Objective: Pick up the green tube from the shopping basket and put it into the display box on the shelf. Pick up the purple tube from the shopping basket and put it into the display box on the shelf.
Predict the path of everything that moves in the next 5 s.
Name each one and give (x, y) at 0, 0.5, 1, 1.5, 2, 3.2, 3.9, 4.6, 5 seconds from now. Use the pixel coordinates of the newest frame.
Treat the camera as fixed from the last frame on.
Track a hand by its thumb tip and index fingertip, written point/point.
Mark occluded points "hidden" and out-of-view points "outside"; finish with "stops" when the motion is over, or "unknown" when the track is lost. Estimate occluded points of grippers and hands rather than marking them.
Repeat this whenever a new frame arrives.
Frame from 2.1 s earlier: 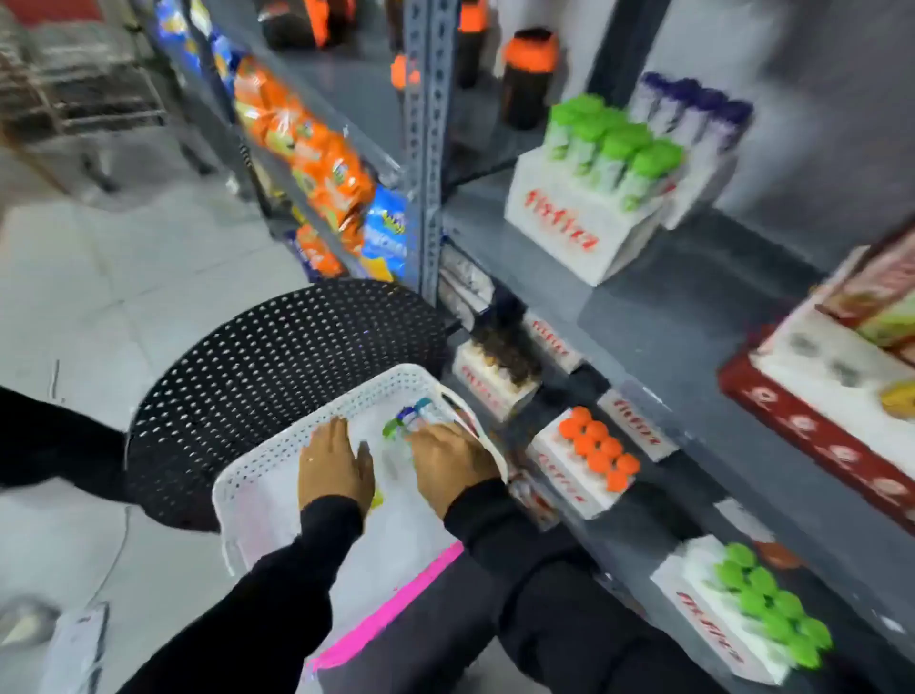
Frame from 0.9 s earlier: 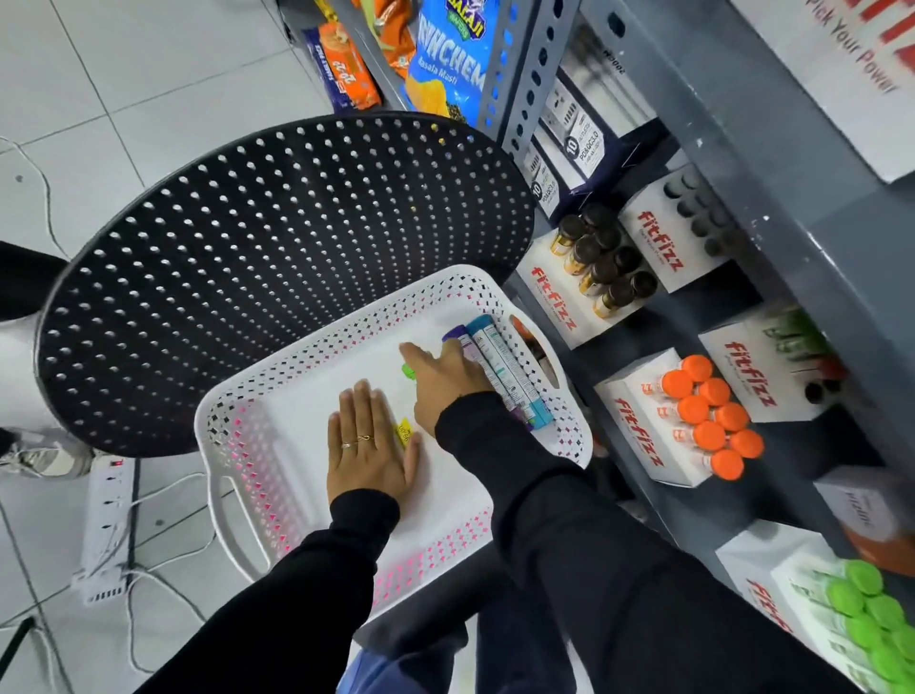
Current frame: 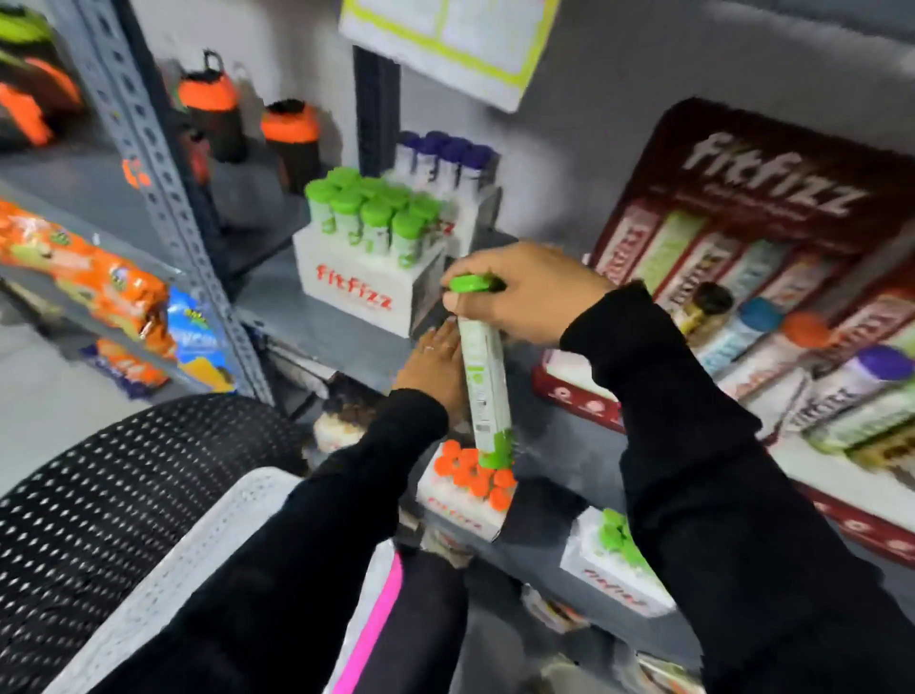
green-capped fitfizz tube: (485, 372) (549, 323) (543, 291) (581, 289) (643, 282) (633, 314) hidden hidden (629, 327)
purple-capped fitfizz tube: (291, 541) (291, 541) (291, 541) (291, 541) (291, 541) (291, 541) (291, 541) (295, 559) (318, 452)
left hand: (451, 364)/(445, 318) (510, 372)/(483, 323) (509, 370)/(486, 330) (510, 370)/(484, 332) (516, 369)/(501, 330) (521, 368)/(502, 331) (278, 611)/(255, 616) (289, 603)/(254, 606) (316, 499)/(311, 494)
right hand: (446, 295)/(441, 287) (567, 299)/(558, 280) (556, 235)/(556, 232) (599, 244)/(575, 208) (657, 216)/(662, 194) (651, 272)/(664, 241) (284, 534)/(279, 532) (274, 541)/(276, 530) (294, 424)/(297, 411)

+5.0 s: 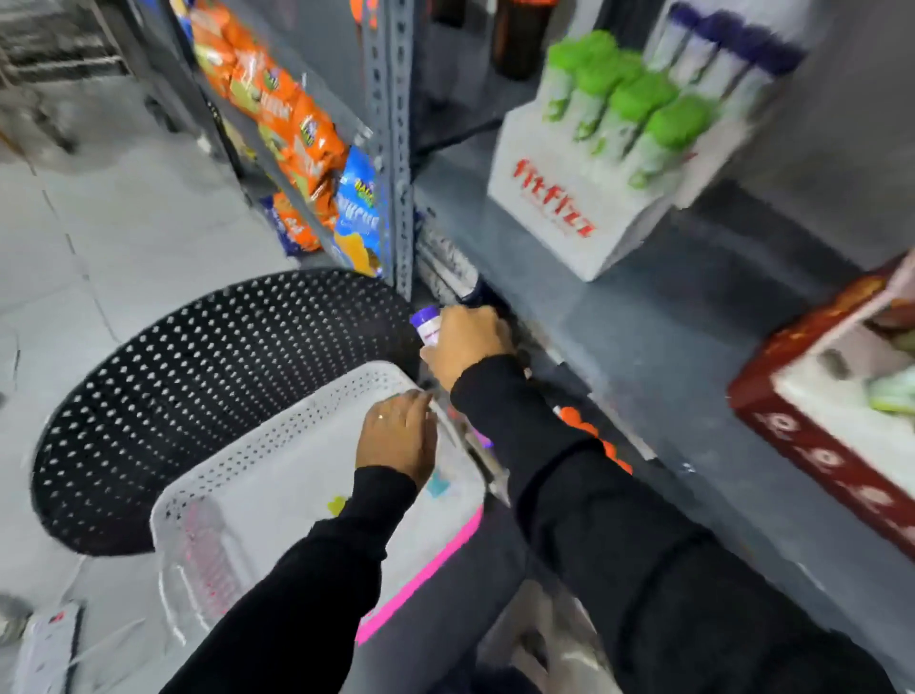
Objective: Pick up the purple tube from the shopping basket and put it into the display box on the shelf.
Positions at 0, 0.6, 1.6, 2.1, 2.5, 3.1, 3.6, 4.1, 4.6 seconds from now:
purple-capped fitfizz tube: (452, 375) (800, 274) (791, 269) (806, 269) outside outside outside (911, 321) (898, 337)
left hand: (429, 418)/(424, 409) (695, 365)/(679, 299) (701, 365)/(684, 300) (700, 364)/(682, 304) (697, 363)/(686, 302) (708, 371)/(699, 311) (711, 372)/(698, 310) (712, 372)/(700, 311) (553, 398)/(548, 374)
right hand: (438, 336)/(442, 323) (821, 207)/(897, 95) (860, 192)/(856, 147) outside/(894, 142) outside outside outside outside (670, 198)/(641, 218)

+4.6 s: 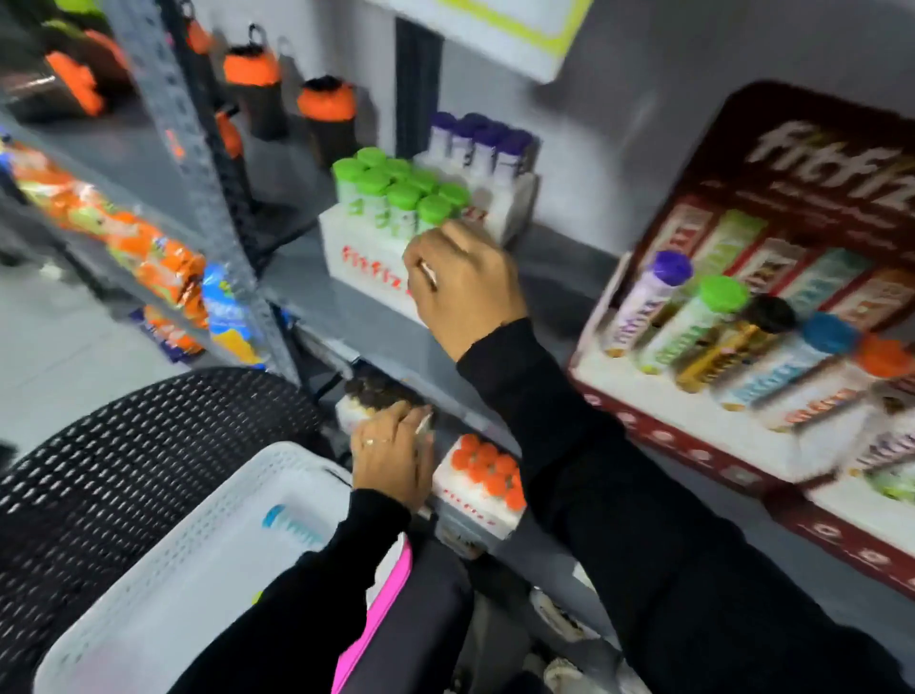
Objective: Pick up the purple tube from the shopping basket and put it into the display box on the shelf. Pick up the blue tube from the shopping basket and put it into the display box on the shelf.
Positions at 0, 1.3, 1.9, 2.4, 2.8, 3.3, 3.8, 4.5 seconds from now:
blue-capped fitfizz tube: (303, 531) (304, 480) (646, 329) (633, 290) (628, 315) (637, 317) (655, 330) outside
left hand: (425, 432)/(419, 412) (295, 523)/(281, 538) (527, 364)/(509, 330) (539, 366)/(523, 328) (546, 373)/(536, 332) (544, 375)/(540, 332) (548, 375)/(539, 333) (764, 553)/(740, 527)
right hand: (434, 264)/(421, 281) (296, 453)/(298, 442) (580, 258)/(608, 223) (602, 235)/(628, 247) (609, 265)/(625, 230) (651, 283)/(620, 255) (656, 269)/(635, 238) outside

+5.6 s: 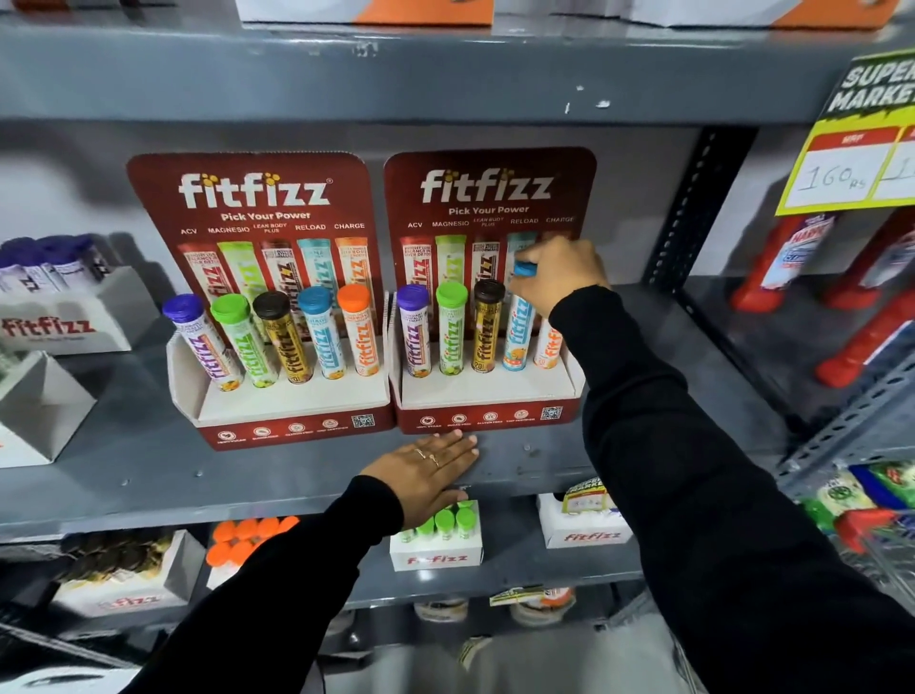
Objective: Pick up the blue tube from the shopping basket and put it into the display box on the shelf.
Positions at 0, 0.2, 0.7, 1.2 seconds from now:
left hand: (469, 473)/(461, 461) (470, 471)/(461, 461) (466, 477)/(454, 472) (463, 495)/(481, 436)
right hand: (509, 276)/(518, 253) (506, 285)/(515, 260) (518, 296)/(511, 278) (529, 293)/(518, 272)

